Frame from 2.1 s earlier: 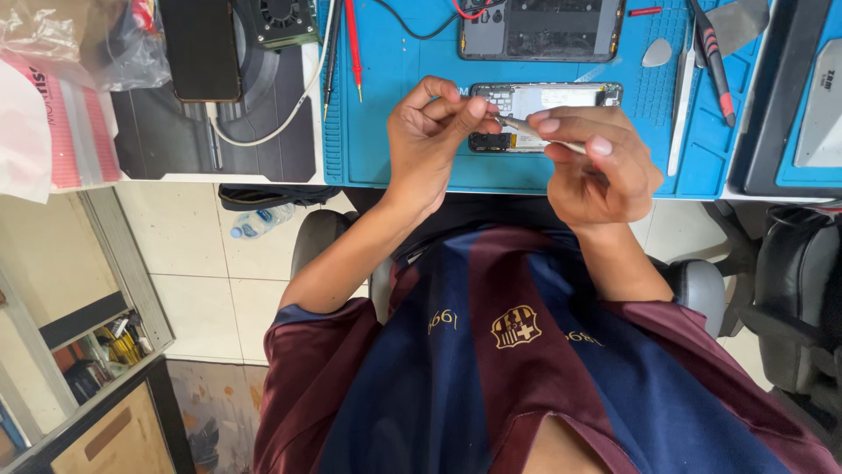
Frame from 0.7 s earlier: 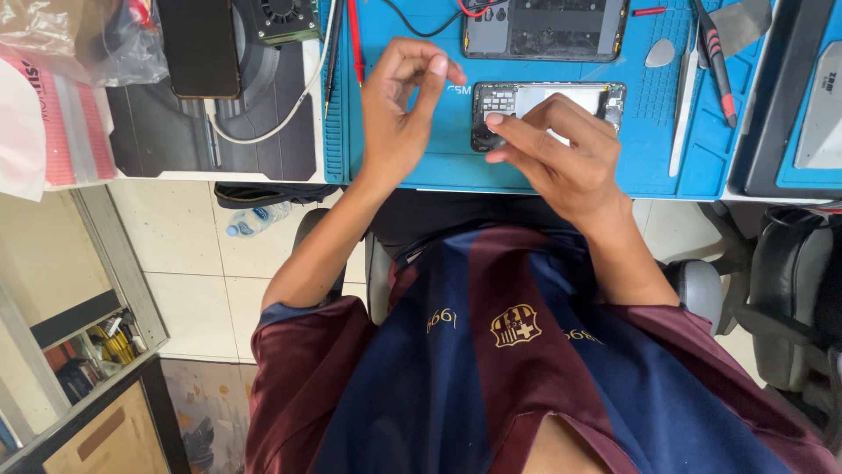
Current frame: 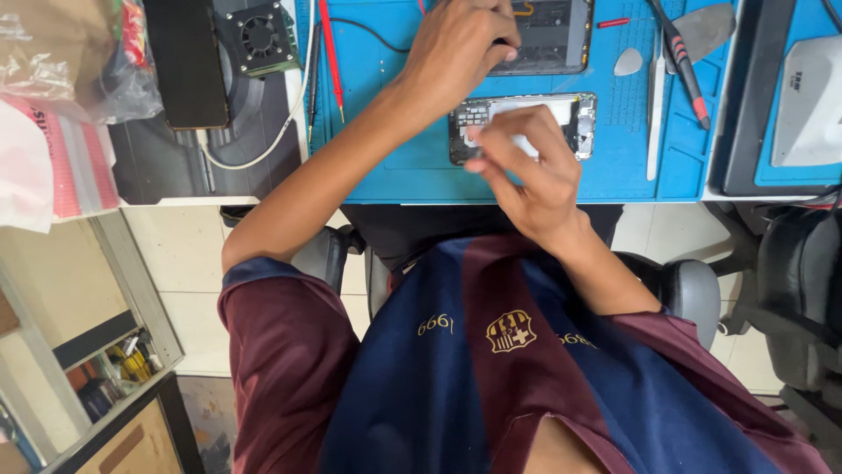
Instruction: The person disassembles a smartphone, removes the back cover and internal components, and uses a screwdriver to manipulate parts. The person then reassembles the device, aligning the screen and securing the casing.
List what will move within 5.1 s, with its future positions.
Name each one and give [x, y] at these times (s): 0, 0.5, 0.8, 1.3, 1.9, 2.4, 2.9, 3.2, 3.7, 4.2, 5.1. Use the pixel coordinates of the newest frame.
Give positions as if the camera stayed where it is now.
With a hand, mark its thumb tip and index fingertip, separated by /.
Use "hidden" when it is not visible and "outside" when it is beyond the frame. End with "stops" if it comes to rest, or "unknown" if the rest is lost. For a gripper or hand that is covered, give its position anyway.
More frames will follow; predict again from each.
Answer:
opened smartphone without back cover: [522, 128] [522, 128] [522, 128] [522, 128] [527, 110] [527, 97] [505, 110] [507, 110] stops
precision screwdriver with red cap: hidden hidden hidden hidden [568, 91] [553, 107] [539, 122] [542, 120] [541, 120] [543, 123] [547, 124]
left hand: [511, 53]/[508, 44] [511, 48]/[506, 39] [490, 60]/[483, 48] [461, 173]/[456, 93] [499, 151]/[472, 68] [570, 74]/outside [535, 85]/[521, 5] [538, 85]/[525, 0] [540, 86]/outside [541, 89]/outside [545, 92]/[529, 0]
right hand: [466, 157]/[473, 128] [454, 160]/[459, 134] [460, 164]/[462, 139] [558, 96]/[550, 58] [527, 178]/[524, 88] [567, 92]/[515, 88] [537, 127]/[512, 107] [536, 131]/[519, 110] [540, 129]/[520, 112] [537, 133]/[520, 108] [538, 136]/[525, 120]

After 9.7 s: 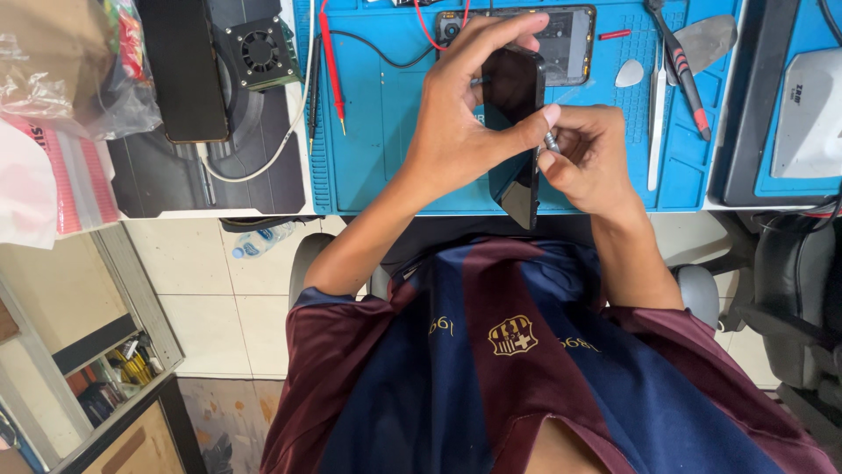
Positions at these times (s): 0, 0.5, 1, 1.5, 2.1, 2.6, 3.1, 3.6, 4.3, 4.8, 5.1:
opened smartphone without back cover: [514, 132] [513, 132] [514, 132] [515, 132] [517, 132] [516, 148] [509, 183] [506, 197] [506, 193] [529, 153] [542, 131]
precision screwdriver with red cap: [551, 140] [550, 140] [551, 140] [552, 140] [553, 141] [553, 143] [548, 147] [537, 162] [540, 164] [577, 142] [602, 134]
left hand: [552, 116]/[536, 30] [552, 115]/[536, 28] [551, 115]/[536, 27] [552, 116]/[541, 40] [556, 117]/[544, 45] [541, 145]/[525, 90] [504, 214]/[508, 171] [487, 236]/[499, 208] [493, 233]/[526, 171] [519, 226]/[523, 51] [521, 204]/[518, 49]
right hand: [544, 151]/[533, 139] [543, 150]/[533, 139] [543, 150]/[533, 139] [545, 151]/[535, 138] [546, 151]/[536, 140] [535, 167]/[525, 130] [525, 219]/[528, 150] [515, 231]/[522, 170] [514, 232]/[528, 173] [527, 204]/[551, 133] [532, 181]/[575, 109]

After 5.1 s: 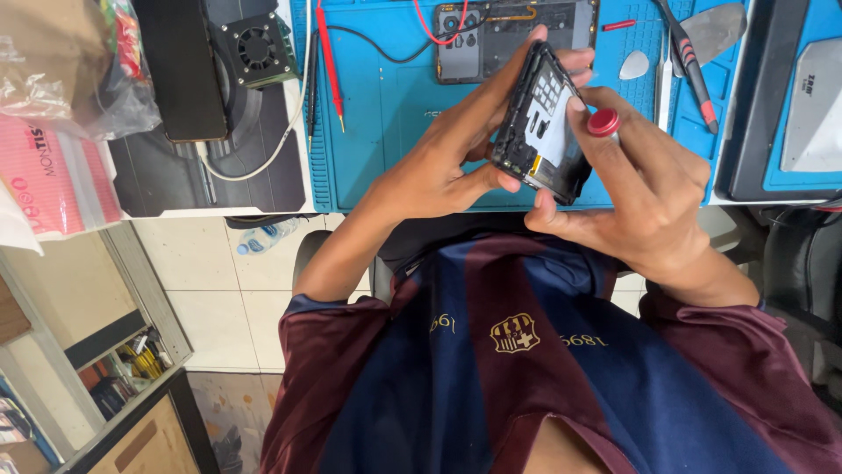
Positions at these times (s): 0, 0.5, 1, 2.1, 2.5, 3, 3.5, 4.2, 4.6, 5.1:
opened smartphone without back cover: [543, 125] [544, 123] [540, 108] [525, 114] [523, 114] [523, 116] [523, 116] [523, 116] [524, 116] [507, 117]
precision screwdriver with red cap: [605, 128] [606, 128] [593, 104] [574, 116] [571, 116] [572, 117] [572, 117] [568, 116] [571, 117] [579, 108]
left hand: [522, 200]/[518, 41] [510, 191]/[520, 45] [542, 156]/[504, 22] [532, 141]/[480, 30] [532, 134]/[480, 30] [533, 134]/[484, 23] [535, 134]/[484, 24] [533, 133]/[482, 25] [537, 138]/[482, 34] [506, 140]/[419, 16]
right hand: [534, 176]/[577, 102] [533, 173]/[581, 98] [549, 169]/[562, 92] [539, 164]/[534, 99] [537, 161]/[532, 101] [542, 163]/[530, 104] [541, 161]/[534, 106] [533, 160]/[535, 110] [539, 163]/[539, 109] [522, 206]/[537, 105]

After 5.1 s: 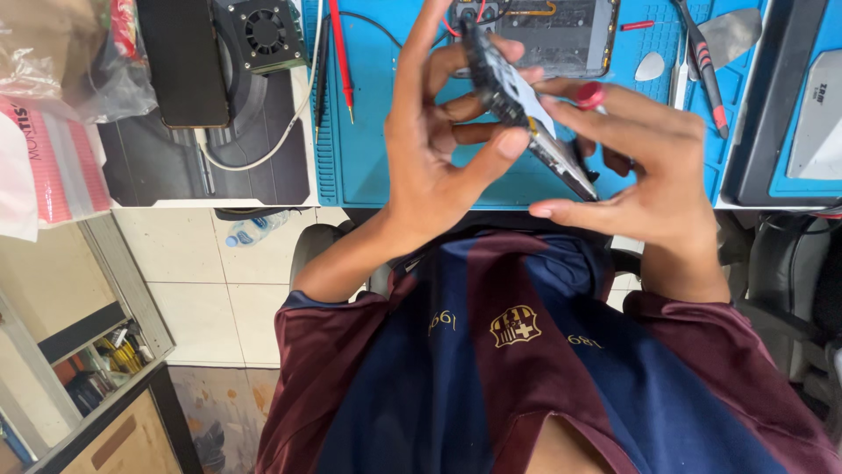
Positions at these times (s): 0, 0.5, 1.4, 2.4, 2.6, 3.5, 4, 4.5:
opened smartphone without back cover: [524, 112] [518, 171] [525, 226] [529, 223] [517, 181] [514, 162] stops
precision screwdriver with red cap: [596, 105] [660, 249] [725, 309] [751, 278] [738, 229] [713, 193] stops
left hand: [524, 136]/[438, 5] [511, 220]/[424, 121] [510, 272]/[426, 186] [496, 231]/[426, 183] [485, 186]/[420, 148] [478, 227]/[417, 188] [485, 220]/[426, 192] [484, 222]/[424, 196]
right hand: [533, 203]/[554, 101] [552, 207]/[572, 190] [600, 254]/[607, 246] [599, 250]/[613, 236] [570, 217]/[596, 203] [569, 184]/[585, 174] [581, 185]/[591, 178] [587, 189]/[590, 177]

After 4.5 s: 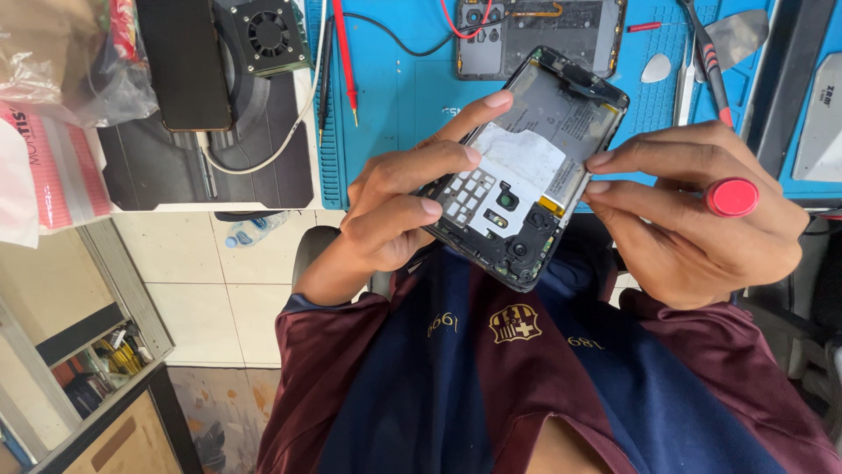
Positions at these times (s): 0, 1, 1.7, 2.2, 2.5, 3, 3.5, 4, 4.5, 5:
opened smartphone without back cover: [525, 166] [517, 152] [522, 165] [522, 167] [517, 154] [524, 148] [530, 146] stops
precision screwdriver with red cap: [726, 198] [726, 180] [706, 200] [690, 200] [699, 158] [683, 156] [675, 186] [691, 140] [684, 127] [681, 125]
left hand: [490, 224]/[431, 199] [497, 183]/[416, 143] [492, 225]/[429, 189] [493, 222]/[429, 192] [483, 124]/[438, 92] [505, 112]/[470, 78] [496, 110]/[467, 63] [497, 112]/[465, 65] [497, 110]/[457, 65] [495, 107]/[457, 66]
right hand: [595, 191]/[599, 179] [574, 170]/[602, 161] [577, 189]/[591, 181] [573, 189]/[591, 187] [574, 186]/[602, 163] [580, 209]/[597, 177] [556, 231]/[578, 186] [585, 178]/[591, 170] [576, 164]/[588, 159] [574, 163]/[585, 157]

